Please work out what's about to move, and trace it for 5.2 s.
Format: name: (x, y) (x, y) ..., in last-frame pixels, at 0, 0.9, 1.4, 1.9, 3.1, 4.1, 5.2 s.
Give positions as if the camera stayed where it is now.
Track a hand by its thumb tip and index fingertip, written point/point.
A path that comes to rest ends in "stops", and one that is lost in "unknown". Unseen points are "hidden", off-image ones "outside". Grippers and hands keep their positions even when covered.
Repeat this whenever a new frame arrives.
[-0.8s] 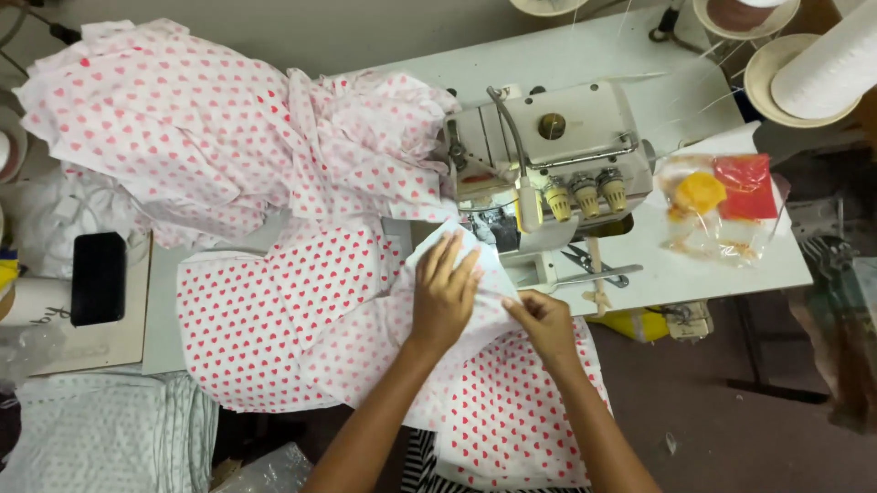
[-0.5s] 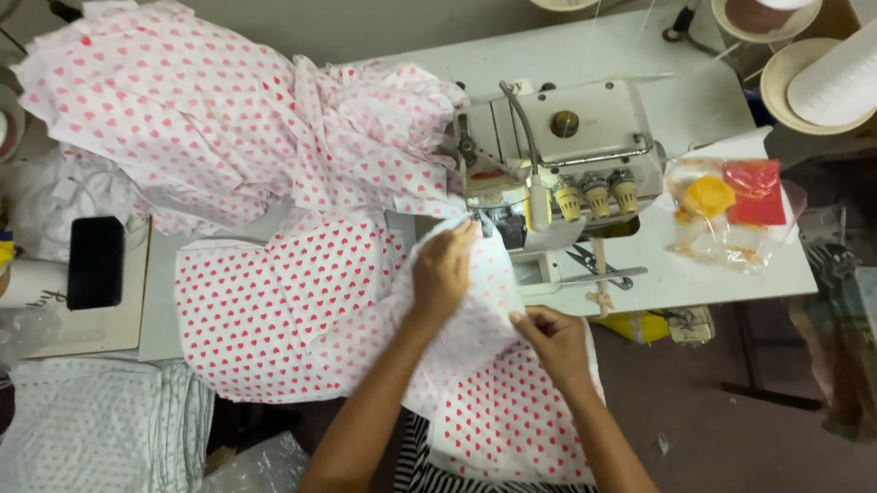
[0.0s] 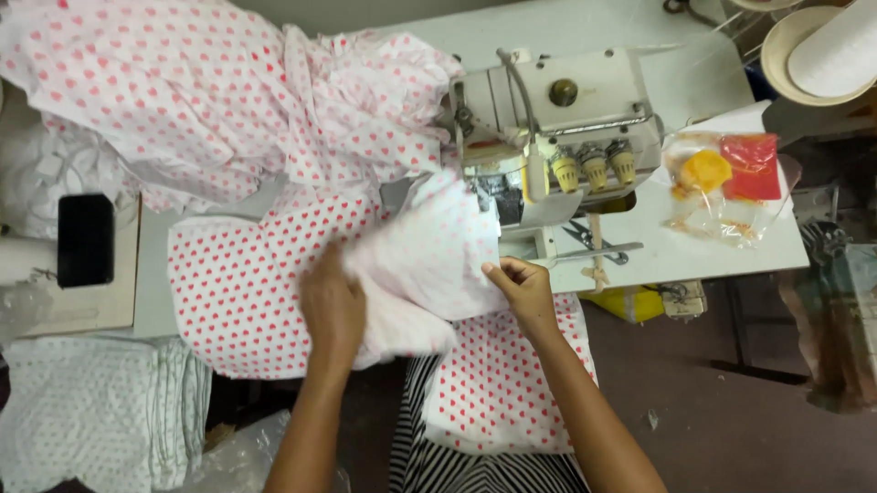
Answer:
white heart-print fabric piece, pale side out: (418, 267) (412, 165) (343, 141) (358, 106) (377, 119) stops
white fabric panel with red hearts: (281, 285) (281, 285) (281, 285) (281, 285) (402, 310) (408, 280) (408, 280)
white fabric panel with red hearts: (502, 383) (502, 383) (502, 383) (502, 383) (502, 383) (505, 375) (420, 380)
left hand: (366, 267)/(349, 235) (427, 141)/(420, 123) (320, 141)/(308, 135) (363, 154)/(331, 123) (460, 239)/(451, 199) (455, 368)/(454, 369) (443, 249)/(428, 249)
right hand: (485, 270)/(483, 274) (483, 227)/(494, 260) (527, 308)/(556, 338) (508, 324)/(537, 355) (486, 329)/(483, 327) (478, 433)/(484, 388) (480, 403)/(475, 383)

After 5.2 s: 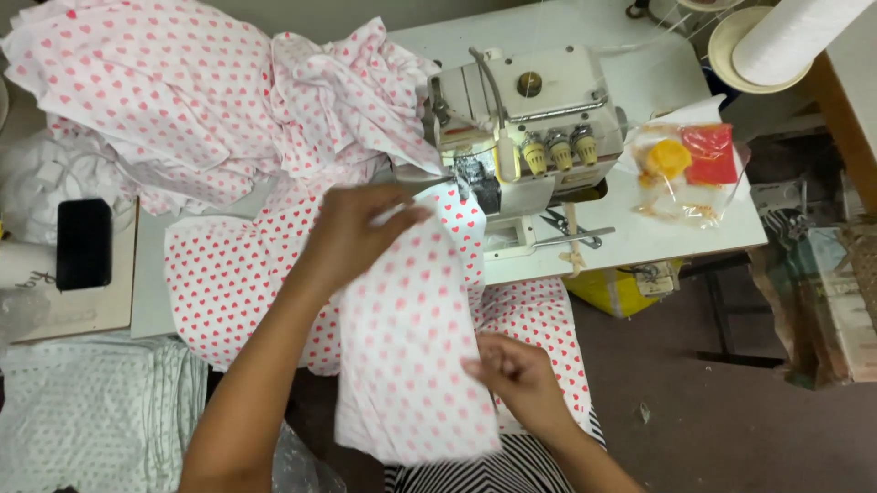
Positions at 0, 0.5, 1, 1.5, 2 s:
white fabric panel with red hearts: (452, 240) (427, 267) (398, 301) (413, 323) (431, 267)
white fabric panel with red hearts: (411, 342) (429, 276) (407, 362) (425, 326) (429, 273)
left hand: (427, 215)/(414, 217) (438, 213)/(435, 207) (308, 276)/(308, 273) (331, 314)/(330, 307) (433, 185)/(435, 176)
right hand: (467, 363)/(462, 347) (450, 288)/(458, 285) (504, 339)/(500, 338) (531, 356)/(522, 349) (483, 273)/(497, 251)

